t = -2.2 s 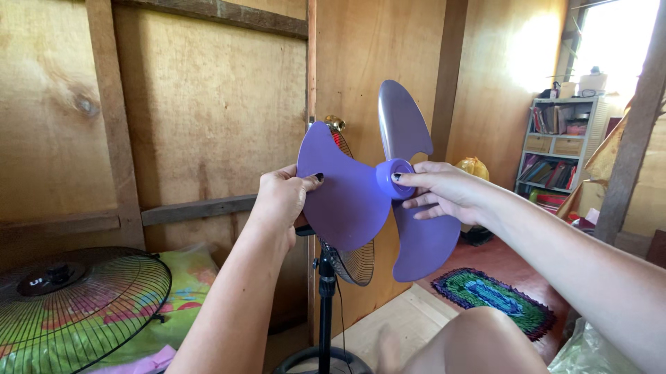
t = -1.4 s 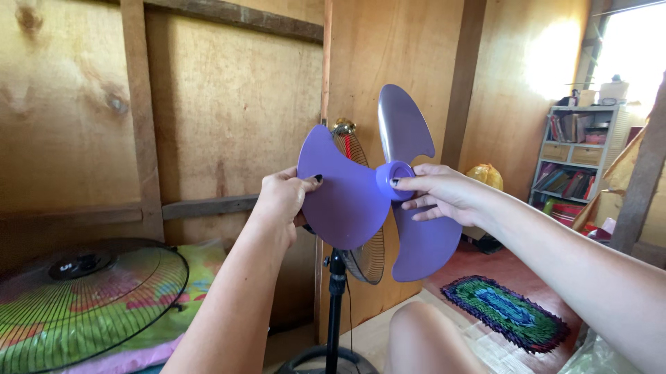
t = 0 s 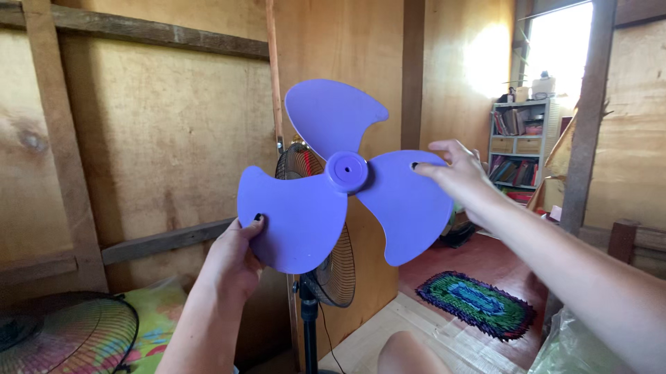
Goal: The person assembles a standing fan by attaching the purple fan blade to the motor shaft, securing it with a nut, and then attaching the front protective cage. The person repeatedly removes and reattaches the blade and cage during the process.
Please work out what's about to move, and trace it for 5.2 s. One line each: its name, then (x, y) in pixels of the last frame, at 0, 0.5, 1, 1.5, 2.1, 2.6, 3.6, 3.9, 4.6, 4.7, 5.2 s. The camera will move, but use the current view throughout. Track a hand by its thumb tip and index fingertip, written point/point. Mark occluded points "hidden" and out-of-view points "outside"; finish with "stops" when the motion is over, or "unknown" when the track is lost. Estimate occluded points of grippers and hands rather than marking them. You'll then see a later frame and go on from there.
purple three-blade fan propeller: (347, 172) (356, 173) (367, 182) (370, 205) (364, 207) (346, 209) (65, 326) (44, 293) (3, 323) outside (22, 311)
left hand: (258, 216)/(265, 207) (263, 209)/(270, 201) (263, 209)/(279, 194) (241, 211)/(239, 191) (233, 193)/(240, 169) (216, 202)/(224, 185) outside outside outside outside (53, 285)/(40, 284)
right hand: (417, 169)/(428, 148) (420, 181)/(420, 175) (432, 180)/(432, 176) (439, 181)/(436, 164) (431, 177)/(428, 167) (419, 177)/(415, 167) (151, 255)/(147, 244) (142, 245)/(131, 251) (124, 313)/(129, 302) (137, 316)/(140, 307) (221, 239)/(214, 232)

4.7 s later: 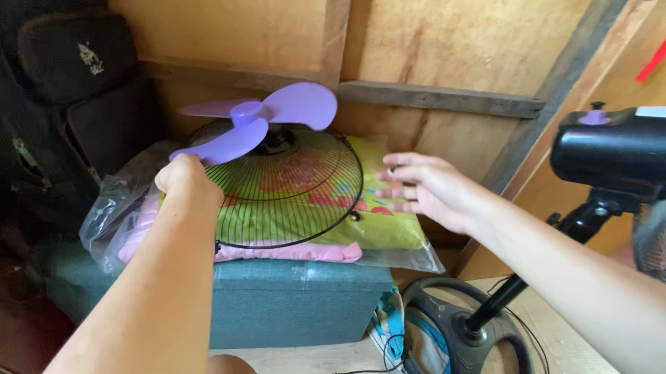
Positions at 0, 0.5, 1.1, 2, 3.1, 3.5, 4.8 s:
purple three-blade fan propeller: (248, 115) (273, 109) (273, 109) (273, 109) (236, 126) (228, 112) hidden
left hand: (182, 162)/(179, 166) (343, 96)/(327, 90) outside outside (197, 164)/(203, 195) (197, 168)/(194, 156) unknown
right hand: (394, 171)/(385, 158) outside/(627, 106) outside outside (657, 105)/(614, 193) (599, 134)/(561, 209) unknown

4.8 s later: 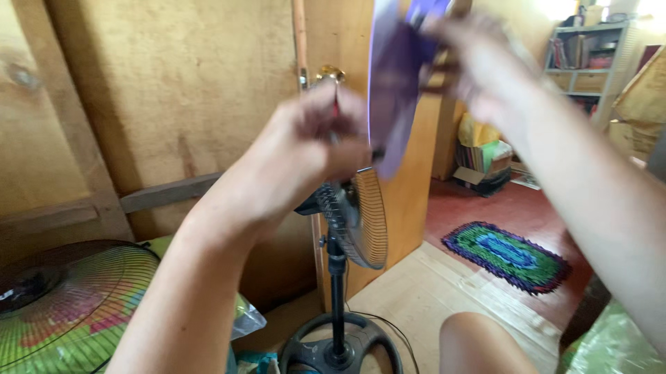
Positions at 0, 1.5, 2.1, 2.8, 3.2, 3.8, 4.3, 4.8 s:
purple three-blade fan propeller: (408, 57) (385, 167) (367, 183) (356, 159) stops
black round blade nut: (35, 283) (35, 283) (35, 283) (35, 283) (35, 283) (35, 283) (45, 264) (157, 157)
left hand: (359, 150)/(369, 125) (281, 173)/(289, 191) (284, 166)/(306, 179) (261, 168)/(262, 188) (177, 182)/(183, 203) (65, 290)/(50, 277) (57, 254)/(58, 256) (183, 157)/(198, 161)
right hand: (426, 31)/(424, 34) (386, 180)/(379, 152) (372, 192)/(371, 160) (373, 159)/(373, 118) (240, 150)/(231, 117) (114, 283)/(104, 256) (140, 275)/(128, 250) (190, 165)/(175, 137)

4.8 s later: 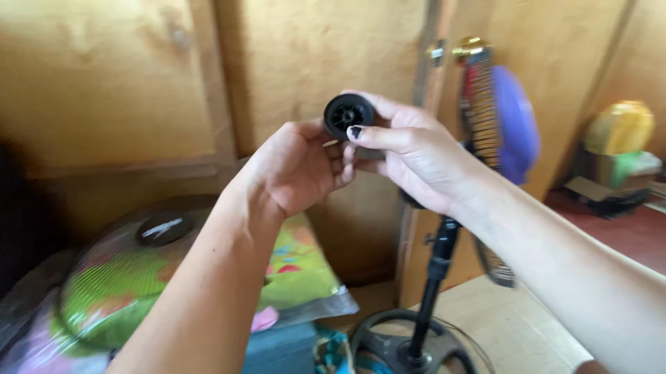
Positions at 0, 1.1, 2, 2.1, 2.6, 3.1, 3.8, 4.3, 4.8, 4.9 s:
black round blade nut: (349, 116) (631, 135) (475, 146) (443, 150) (342, 174) (333, 184) (527, 165) (569, 159) (522, 158) (521, 158)
left hand: (332, 122)/(349, 128) (601, 134)/(624, 140) (449, 145)/(475, 147) (415, 151)/(437, 158) (309, 188)/(323, 176) (294, 186)/(302, 165) (516, 172)/(521, 185) (493, 169)/(447, 126) stops
right hand: (358, 132)/(336, 97) outside/(646, 118) (517, 128)/(485, 118) (491, 133)/(453, 123) (384, 168)/(355, 154) (375, 192)/(348, 172) (556, 176)/(525, 146) (581, 165)/(570, 145) (532, 166)/(525, 149) (532, 167)/(526, 149)

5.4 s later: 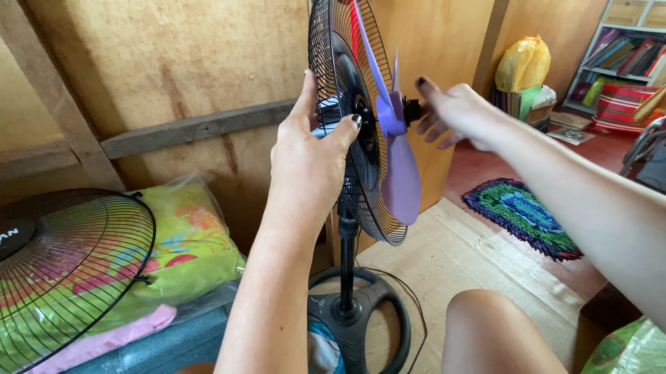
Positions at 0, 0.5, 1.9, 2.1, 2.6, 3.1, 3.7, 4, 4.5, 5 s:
left hand: (354, 123)/(304, 75) (348, 125)/(302, 76) (359, 102)/(318, 43) (420, 102)/(397, 48) (417, 115)/(400, 90) (408, 124)/(396, 100) (405, 127)/(391, 105) (408, 136)/(387, 110) (412, 125)/(384, 101) (274, 48)/(252, 18)
right hand: (418, 93)/(418, 115) (426, 91)/(423, 126) (420, 106)/(418, 107) (419, 100)/(418, 111) (423, 106)/(422, 123) (424, 110)/(417, 107) (423, 104)/(420, 104) (419, 105)/(418, 122) (421, 114)/(418, 125) outside

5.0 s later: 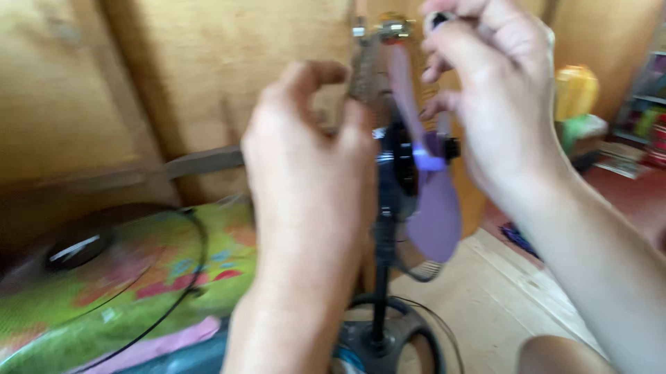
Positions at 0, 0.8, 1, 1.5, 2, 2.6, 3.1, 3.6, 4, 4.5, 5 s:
black wire front fan cage: (88, 280) (120, 280) (117, 275) outside outside (475, 122) (439, 146) (440, 147) (441, 157) stops
left hand: (349, 105)/(332, 82) (21, 362)/(27, 368) (25, 361)/(26, 361) outside unknown
right hand: (434, 43)/(425, 32) (233, 241)/(232, 244) (242, 243)/(239, 239) (209, 164)/(191, 161) outside (524, 108)/(505, 119) (485, 139)/(468, 145) (486, 158)/(468, 163) (528, 162)/(502, 183) (591, 133)/(537, 161) (637, 77)/(542, 129)

